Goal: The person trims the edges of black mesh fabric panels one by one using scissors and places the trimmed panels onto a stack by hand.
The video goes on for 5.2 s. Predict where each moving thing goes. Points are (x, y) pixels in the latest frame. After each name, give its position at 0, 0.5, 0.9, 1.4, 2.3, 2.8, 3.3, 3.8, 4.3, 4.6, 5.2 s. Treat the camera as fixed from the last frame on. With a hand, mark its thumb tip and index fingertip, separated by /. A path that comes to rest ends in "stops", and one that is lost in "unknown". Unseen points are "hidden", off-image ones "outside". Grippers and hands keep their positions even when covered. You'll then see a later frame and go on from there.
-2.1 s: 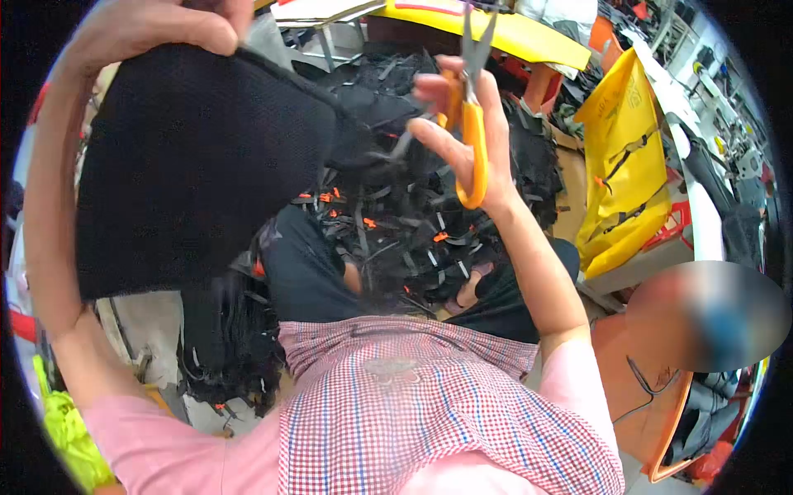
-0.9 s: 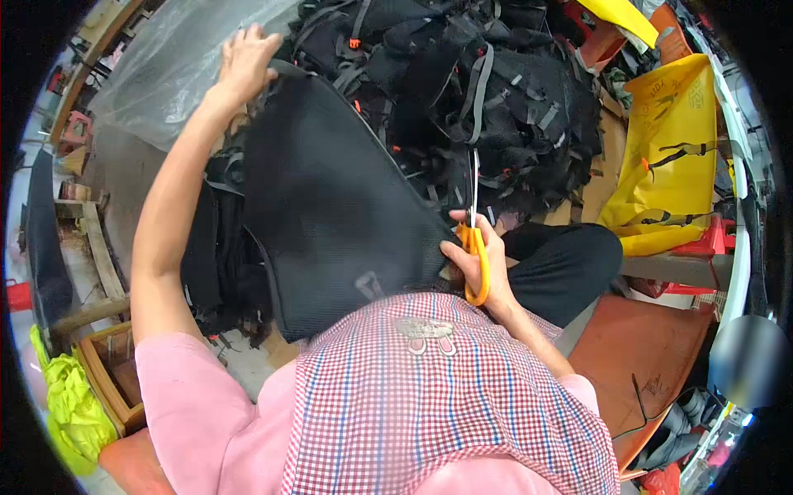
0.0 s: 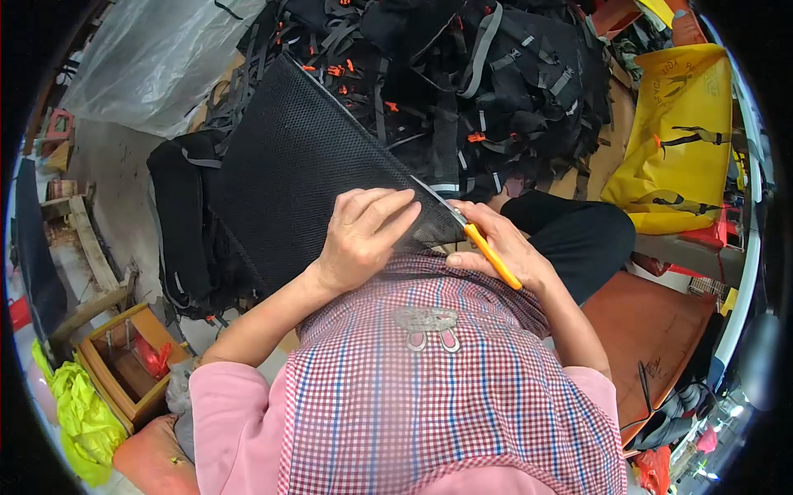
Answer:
orange-handled scissors: (468, 230) (455, 221) (439, 206) (431, 179) (411, 180) (401, 165) (390, 146) (378, 112) (383, 109) (439, 192) (532, 46)
black mesh panel with gray straps: (310, 179) (304, 174) (300, 171) (300, 172) (301, 174) (299, 173) (305, 176) (307, 172) (298, 183) (310, 203) (331, 158)
left hand: (387, 226)/(416, 206) (396, 233)/(420, 219) (390, 236)/(410, 221) (400, 249)/(417, 237) (402, 256)/(421, 243) (405, 266)/(420, 249) (409, 272)/(424, 252) (410, 276)/(426, 254) (234, 147)/(226, 73) (312, 133)/(309, 90) (203, 156)/(182, 132)
right hand: (444, 266)/(449, 208) (432, 246)/(432, 216) (416, 221)/(420, 217) (409, 196)/(408, 168) (389, 183)/(400, 193) (377, 168)/(391, 182) (366, 143)/(383, 165) (356, 105)/(370, 131) (338, 145)/(340, 102) (390, 211)/(387, 157) (471, 59)/(481, 16)

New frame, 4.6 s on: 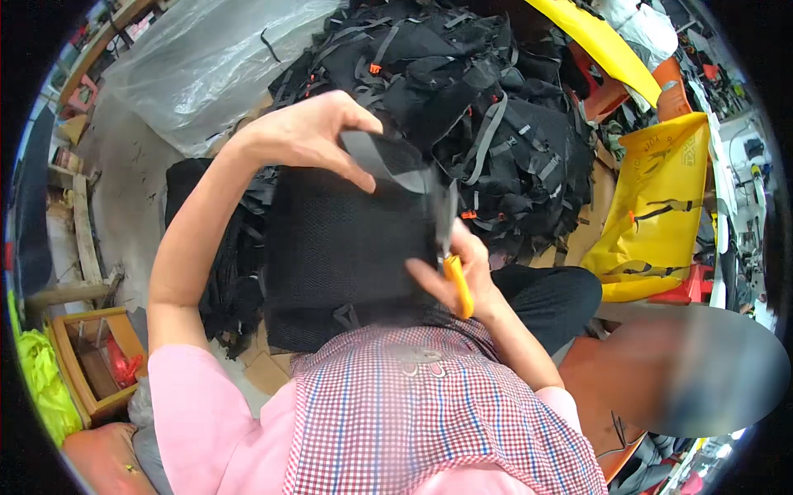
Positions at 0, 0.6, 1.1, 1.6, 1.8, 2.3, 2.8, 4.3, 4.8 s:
orange-handled scissors: (449, 254) (529, 151) (538, 198) (531, 123) (567, 140) (666, 162) (467, 257) (428, 267) (416, 260)
black mesh panel with gray straps: (351, 247) (384, 216) (378, 226) (386, 235) (406, 235) (458, 215) (361, 173) (321, 217) (320, 217)
left hand: (365, 194)/(366, 159) (287, 187)/(275, 162) (364, 172)/(359, 144) (360, 183)/(341, 168) (271, 266)/(270, 238) (353, 186)/(350, 193) (368, 27)/(367, 7) (381, 285)/(393, 255) (378, 285)/(393, 259)
right hand: (408, 264)/(414, 223) (486, 159)/(497, 125) (492, 206)/(507, 164) (488, 140)/(489, 99) (532, 146)/(536, 113) (639, 151)/(645, 114) (435, 278)/(438, 233) (407, 290)/(413, 254) (398, 268)/(399, 261)

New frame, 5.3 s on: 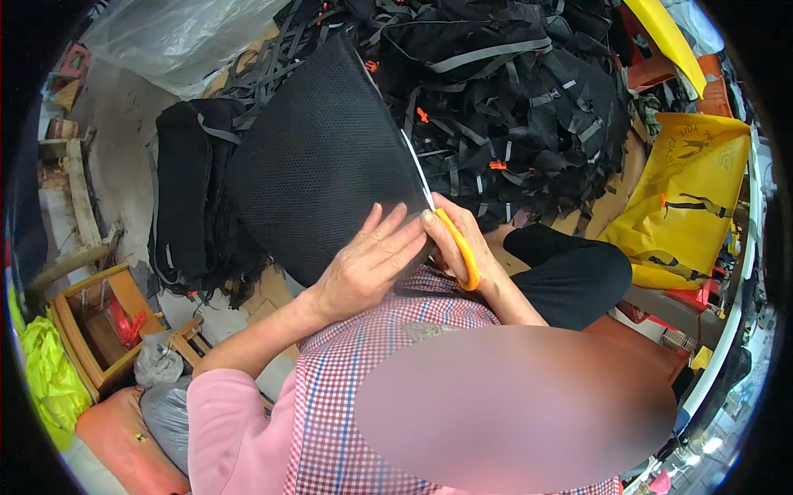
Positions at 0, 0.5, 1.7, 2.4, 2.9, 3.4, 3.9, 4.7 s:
orange-handled scissors: (437, 212) (428, 198) (415, 155) (408, 141) (408, 109) (421, 203) (507, 227) (463, 226)
black mesh panel with gray straps: (325, 167) (323, 167) (319, 169) (322, 173) (324, 175) (317, 204) (361, 225) (355, 227)
left hand: (396, 259)/(421, 233) (395, 273)/(422, 247) (407, 300)/(426, 266) unknown
right hand: (418, 213)/(418, 219) (408, 197)/(412, 203) (393, 152)/(403, 167) (386, 137)/(397, 154) (380, 102)/(398, 119) (376, 246)/(370, 197) (459, 291)/(478, 170) (421, 258)/(432, 184)

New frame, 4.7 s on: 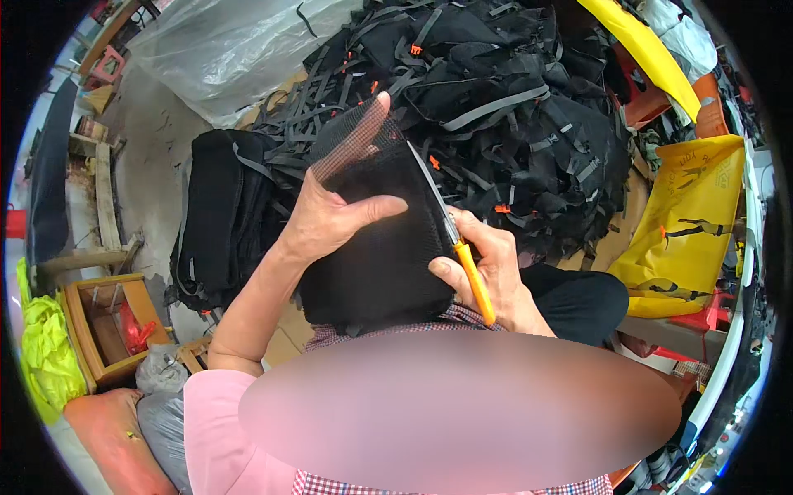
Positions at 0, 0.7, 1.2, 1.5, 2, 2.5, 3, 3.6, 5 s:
orange-handled scissors: (457, 241) (480, 157) (444, 130) (441, 85) (472, 111) (495, 168) (466, 195) (465, 214) (568, 27)
black mesh panel with gray straps: (372, 235) (209, 190) (96, 168) (87, 156) (23, 238) (57, 201) (220, 218) (220, 212) (228, 219)
left hand: (405, 213)/(384, 106) (78, 224)/(73, 202) (30, 220)/(36, 204) unknown
right hand: (423, 266)/(434, 209) (424, 162)/(435, 110) (389, 141)/(414, 89) (425, 100)/(434, 61) (471, 125)/(469, 107) (493, 178)/(490, 163) (460, 208)/(457, 188) (454, 224)/(456, 207) (504, 4)/outside

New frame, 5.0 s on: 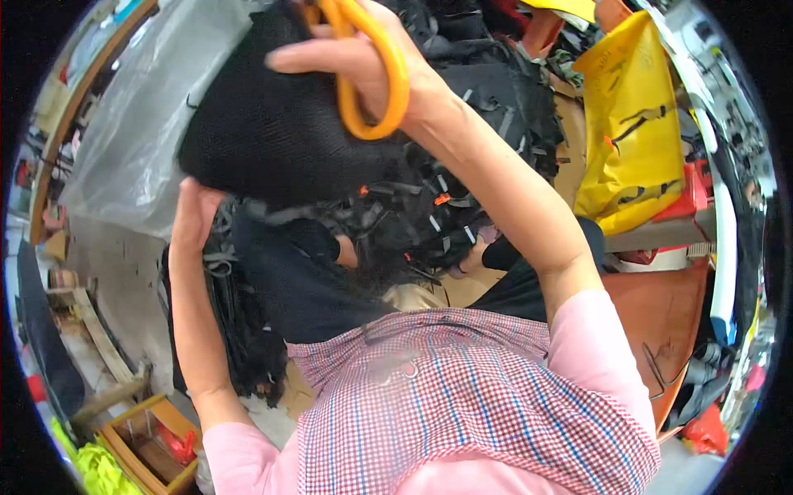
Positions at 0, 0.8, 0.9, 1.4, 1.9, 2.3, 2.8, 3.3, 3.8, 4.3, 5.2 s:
orange-handled scissors: (347, 31) (451, 282) (451, 286) (465, 274) (430, 285) (426, 285) (420, 279) (412, 274) (401, 259) (386, 243) (397, 278)
black mesh panel with gray straps: (285, 124) (304, 294) (296, 293) (314, 268) (308, 269) (309, 269) (307, 271) (306, 271) (308, 272) (317, 272) (314, 303)
left hand: (184, 180)/(203, 153) (245, 311)/(196, 304) (338, 330)/(308, 291) (384, 287)/(392, 270) (387, 300)/(396, 281) (392, 309)/(403, 291) (407, 327)/(412, 309) (408, 335)/(415, 319) (408, 342)/(421, 327) (417, 351)/(428, 338) (259, 246)/(248, 222)
right hand: (266, 67)/(285, 10) (435, 310)/(426, 281) (434, 311)/(423, 279) (452, 303)/(440, 261) (418, 319)/(409, 270) (411, 308)/(409, 276) (403, 298)/(410, 286) (396, 286)/(405, 281) (385, 275)/(399, 272) (371, 260)/(382, 252) (382, 304)/(363, 269)

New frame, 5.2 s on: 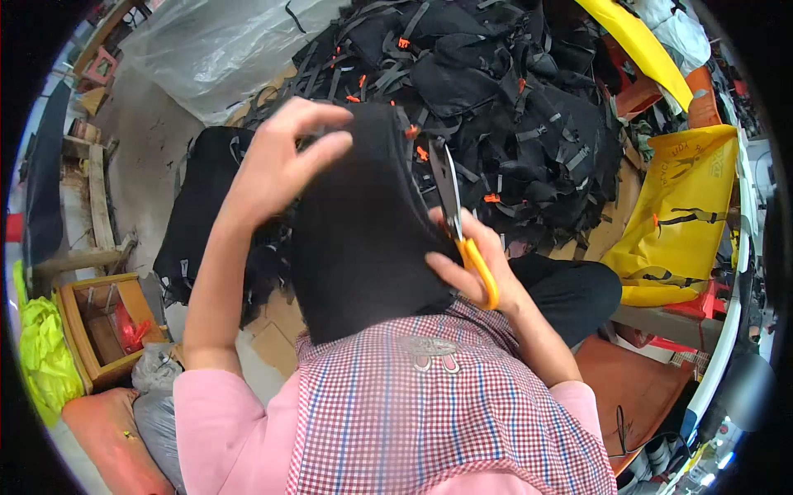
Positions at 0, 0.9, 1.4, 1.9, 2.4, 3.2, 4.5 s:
orange-handled scissors: (462, 240) (500, 275) (477, 239) (468, 256) (443, 241) (434, 212) (625, 192)
black mesh panel with gray straps: (365, 229) (377, 239) (365, 201) (356, 203) (349, 202) (352, 204) outside
left hand: (344, 144)/(339, 118) (375, 193)/(371, 128) (420, 298)/(442, 227) (406, 272)/(425, 247) (412, 280)/(432, 264) (415, 293)/(437, 277) unknown
right hand: (434, 259)/(433, 216) (464, 287)/(472, 242) (443, 258)/(453, 221) (448, 274)/(446, 241) (427, 246)/(427, 242) (412, 212)/(419, 217) (592, 176)/(616, 145)

